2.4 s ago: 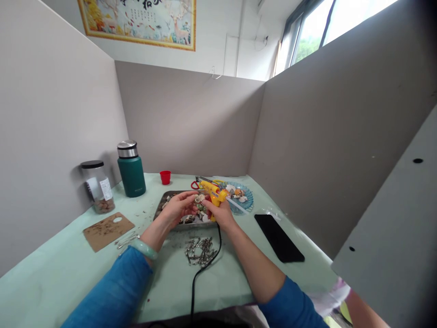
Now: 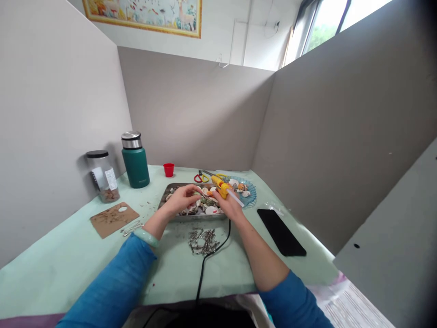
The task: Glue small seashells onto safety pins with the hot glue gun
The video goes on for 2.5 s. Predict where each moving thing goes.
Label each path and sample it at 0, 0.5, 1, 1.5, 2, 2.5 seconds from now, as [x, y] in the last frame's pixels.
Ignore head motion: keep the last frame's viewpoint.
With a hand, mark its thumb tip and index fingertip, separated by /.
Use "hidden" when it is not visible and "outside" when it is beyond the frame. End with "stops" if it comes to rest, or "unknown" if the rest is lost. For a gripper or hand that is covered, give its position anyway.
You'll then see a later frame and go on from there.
small greenish seashell: [199, 191] [197, 219] [197, 203] [196, 187] [203, 191] [202, 192]
left hand: [203, 198]/[202, 196] [197, 221]/[200, 224] [192, 228]/[195, 232] [206, 190]/[203, 192] [209, 191]/[204, 195] [204, 191]/[208, 187]
right hand: [215, 191]/[216, 190] [213, 192]/[215, 190] [213, 193]/[214, 192] [210, 191]/[210, 192] stops

